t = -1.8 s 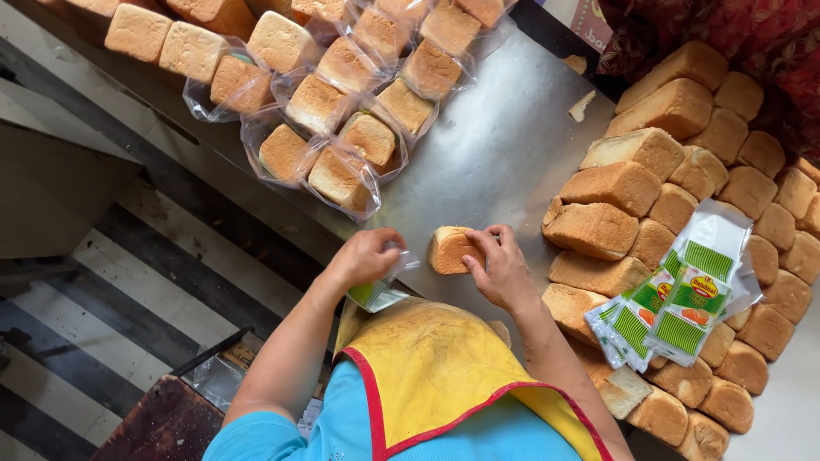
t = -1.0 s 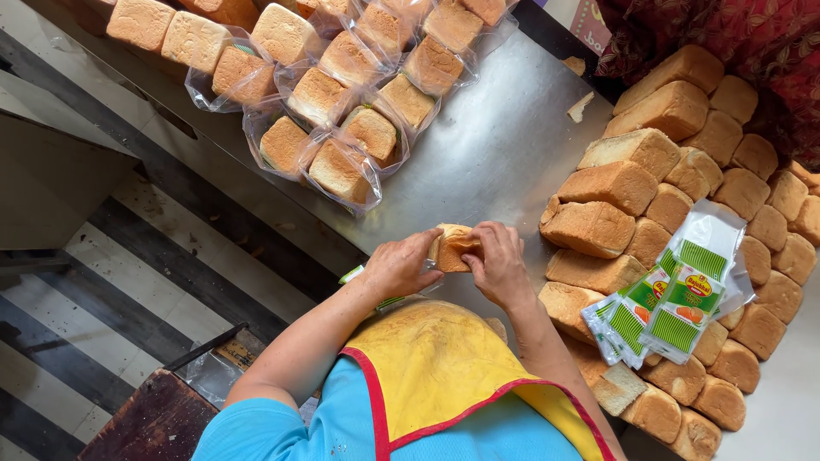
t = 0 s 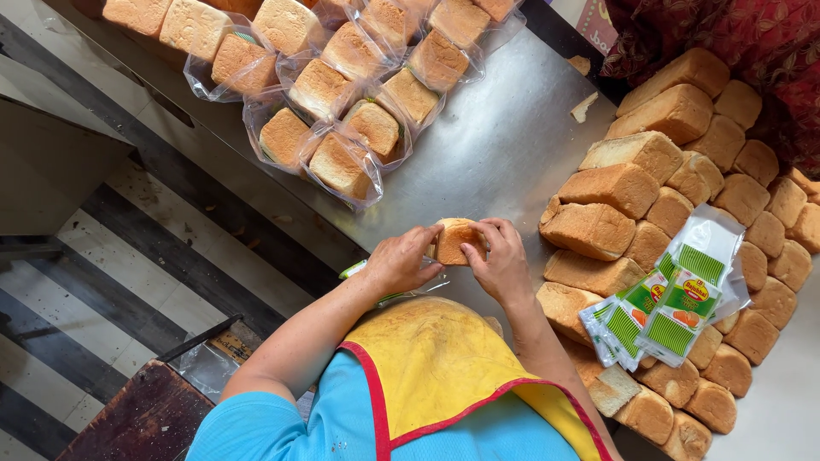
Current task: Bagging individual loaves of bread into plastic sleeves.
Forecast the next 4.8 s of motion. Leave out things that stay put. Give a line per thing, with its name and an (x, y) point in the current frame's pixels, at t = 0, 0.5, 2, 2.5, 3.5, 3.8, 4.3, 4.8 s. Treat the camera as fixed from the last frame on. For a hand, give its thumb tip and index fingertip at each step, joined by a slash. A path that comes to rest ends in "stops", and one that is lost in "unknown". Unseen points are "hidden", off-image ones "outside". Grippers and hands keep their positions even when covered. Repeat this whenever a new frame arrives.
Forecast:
sliced bread loaf: (457, 241) (458, 242) (457, 236) (456, 231) (382, 254) (435, 247) (526, 230) (532, 153)
clear plastic sleeve with green label: (391, 279) (392, 279) (465, 276) (462, 239) (387, 260) (442, 247) (535, 232) (538, 154)
left hand: (439, 270)/(440, 226) (441, 270)/(441, 226) (430, 241)/(434, 239) (431, 214)/(429, 205) (340, 222)/(362, 221) (393, 152)/(398, 165) (487, 247)/(505, 250) (453, 192)/(444, 166)
right hand: (465, 245)/(473, 226) (469, 235)/(476, 226) (497, 255)/(501, 224) (480, 227)/(480, 216) (389, 228)/(383, 215) (478, 185)/(463, 182) (535, 218)/(503, 206) (553, 158)/(521, 145)

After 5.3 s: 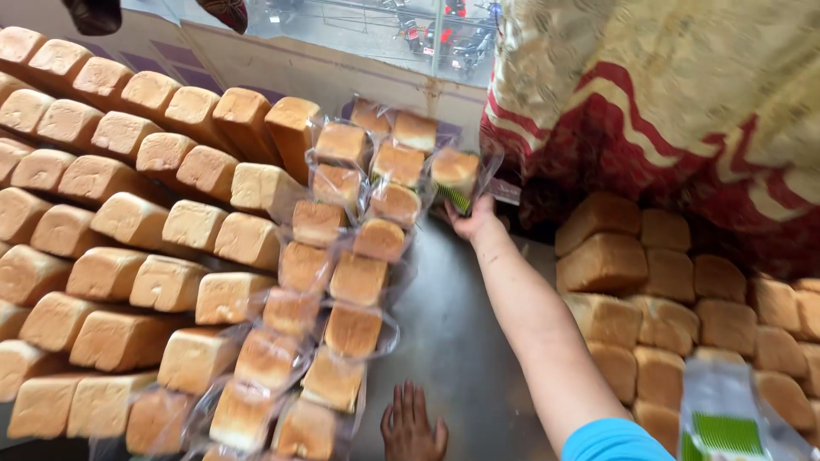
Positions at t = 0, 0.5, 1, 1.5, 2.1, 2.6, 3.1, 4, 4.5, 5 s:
clear plastic sleeve with green label: (456, 182) (440, 174) stops
sliced bread loaf with ragged end: (605, 373) (605, 373) (605, 373) (605, 373) (605, 373) (605, 373) (539, 403) (506, 405) outside outside
clear plastic sleeve with green label: (724, 423) (724, 423) (724, 423) outside outside outside stops
left hand: (441, 420)/(416, 386) (437, 426)/(414, 390) (443, 426)/(419, 389) (429, 446)/(416, 407) outside outside outside/(540, 432) (501, 456)/(463, 404) outside outside
right hand: (479, 182)/(459, 180) (479, 198)/(459, 205) (489, 409)/(486, 390) (722, 447)/(734, 444) outside outside/(520, 455) (557, 422)/(538, 403) (539, 416)/(537, 412) outside outside

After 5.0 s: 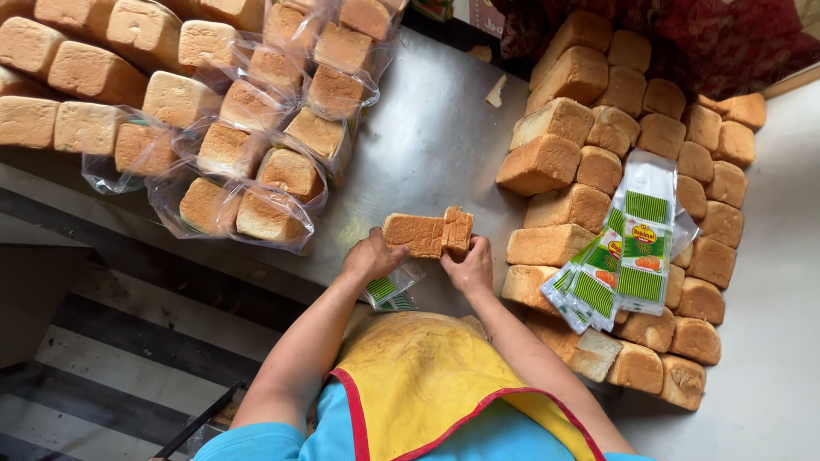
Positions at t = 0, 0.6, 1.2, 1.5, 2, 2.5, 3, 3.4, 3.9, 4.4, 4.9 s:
sliced bread loaf with ragged end: (425, 234) (422, 231) (409, 249) (405, 252) (401, 253) (400, 253) (398, 252) (392, 251) (394, 251) (405, 240) (406, 251)
left hand: (408, 249)/(377, 238) (406, 247)/(373, 232) (389, 274)/(361, 235) (396, 267)/(352, 237) (399, 268)/(353, 236) (384, 270)/(351, 239) (388, 259)/(348, 238) (376, 251)/(353, 224) (374, 250)/(355, 229) (381, 251)/(360, 223) (390, 263)/(367, 240)
right hand: (445, 254)/(472, 242) (451, 235)/(457, 226) (432, 260)/(455, 231) (423, 256)/(447, 222) (421, 254)/(426, 232) (432, 257)/(451, 226) (413, 253)/(445, 224) (410, 245)/(414, 225) (413, 235)/(430, 212) (452, 241)/(445, 227) (441, 250)/(443, 243)

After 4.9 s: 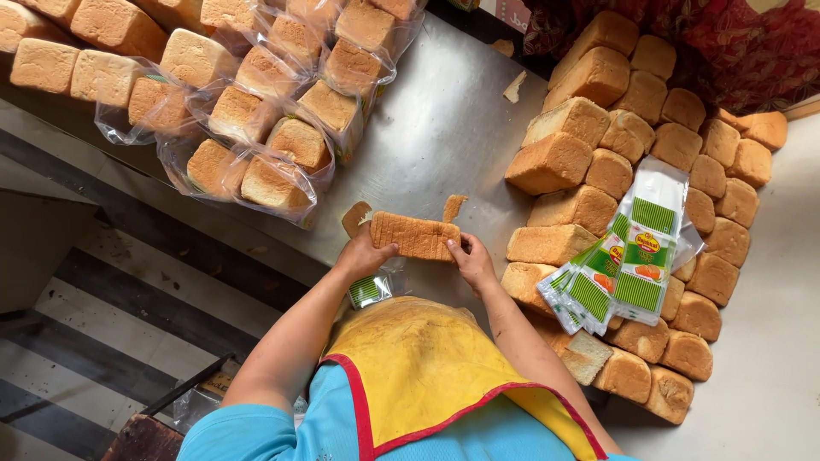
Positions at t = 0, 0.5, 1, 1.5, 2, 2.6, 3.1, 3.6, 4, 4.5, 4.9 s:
sliced bread loaf with ragged end: (415, 237) (439, 230) (458, 229) (458, 229) (458, 229) (458, 229) (445, 237) (394, 256) (342, 247) (400, 171) (485, 171)
clear plastic sleeve with green label: (373, 286) (373, 286) (407, 280) (473, 254) (494, 286) (466, 265) (457, 237) (399, 254) (347, 251) (403, 175) (487, 175)
left hand: (397, 247)/(376, 222) (429, 279)/(426, 237) (422, 288)/(427, 247) (455, 249)/(464, 237) (446, 265)/(439, 275) (433, 239)/(449, 209) (413, 226)/(409, 216) (358, 260)/(346, 271) (302, 234)/(320, 222) (431, 213)/(441, 205) (437, 206)/(455, 202)
right hand: (449, 241)/(451, 234) (454, 240)/(451, 238) (498, 224)/(493, 216) (472, 272)/(477, 214) (540, 237)/(513, 258) (482, 239)/(470, 215) (471, 236)/(461, 231) (404, 254)/(403, 244) (367, 208)/(358, 209) (451, 174)/(426, 189) (488, 170)/(460, 161)

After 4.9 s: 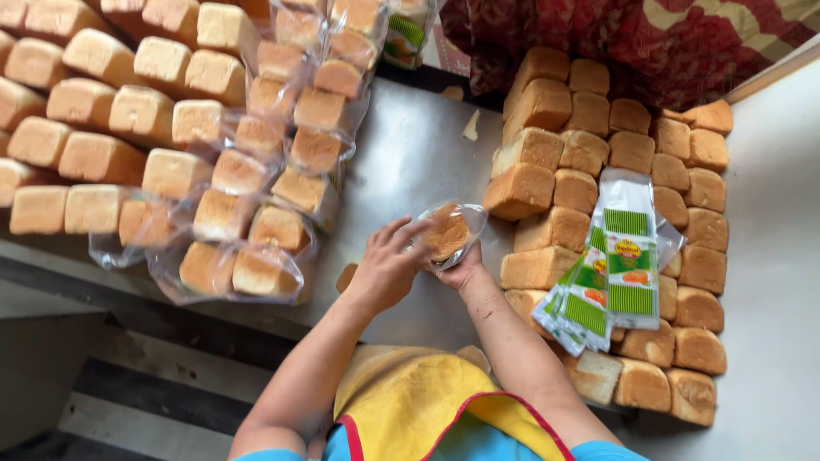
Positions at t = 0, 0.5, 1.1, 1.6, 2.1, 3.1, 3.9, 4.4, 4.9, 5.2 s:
sliced bread loaf with ragged end: (446, 234) (417, 107) (399, 22) stops
clear plastic sleeve with green label: (451, 236) (422, 116) (400, 41) stops
sliced bread loaf: (519, 191) (519, 191) (519, 191) (519, 191) (519, 191) (519, 191) (523, 185) (477, 192) (413, 242) (395, 256)
clear plastic sleeve with green label: (629, 251) (629, 251) (629, 251) (629, 251) (617, 235) (385, 277) (428, 196) (428, 196) (428, 196) (356, 318)
left hand: (414, 268)/(429, 262) (394, 238)/(364, 214) (388, 241)/(362, 217) (376, 282)/(369, 247) (439, 279)/(443, 243) (376, 241)/(378, 263) (512, 216)/(535, 182) (451, 234)/(445, 195) (406, 277)/(411, 268) (370, 289)/(366, 268)
right hand: (463, 216)/(434, 213) (439, 131)/(413, 136) (413, 108)/(390, 113) (570, 209)/(577, 195) (625, 232)/(631, 233) (443, 263)/(447, 250) (525, 208)/(516, 204) (517, 203)/(509, 200) (425, 256)/(417, 241) (410, 275)/(408, 255)

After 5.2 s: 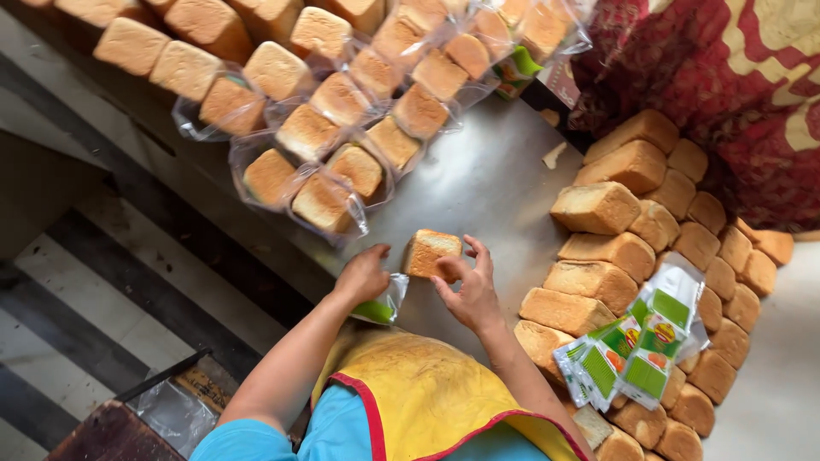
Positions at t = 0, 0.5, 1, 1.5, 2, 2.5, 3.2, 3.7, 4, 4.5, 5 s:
sliced bread loaf: (432, 255) (427, 257) (427, 257) (427, 257) (421, 260) (406, 276) (356, 310) (469, 290) (473, 230) (493, 119) (492, 106)
clear plastic sleeve with green label: (382, 301) (374, 330) (415, 351) (435, 303) (427, 272) (408, 275) (356, 310) (471, 288) (469, 235) (493, 124) (485, 116)
left hand: (381, 274)/(385, 251) (387, 287)/(395, 254) (416, 290)/(413, 293) (396, 260)/(399, 263) (401, 240)/(405, 232) (367, 273)/(359, 270) (314, 248)/(327, 248) (443, 322)/(451, 317) (428, 241)/(427, 226) (406, 278)/(383, 221) (400, 294)/(382, 236)
right hand: (436, 278)/(443, 258) (437, 281)/(456, 244) (430, 307)/(419, 288) (483, 266)/(475, 258) (443, 249)/(438, 239) (407, 262)/(402, 260) (379, 246)/(378, 238) (485, 276)/(455, 265) (494, 242)/(468, 233) (505, 136)/(484, 128) (483, 191)/(486, 190)

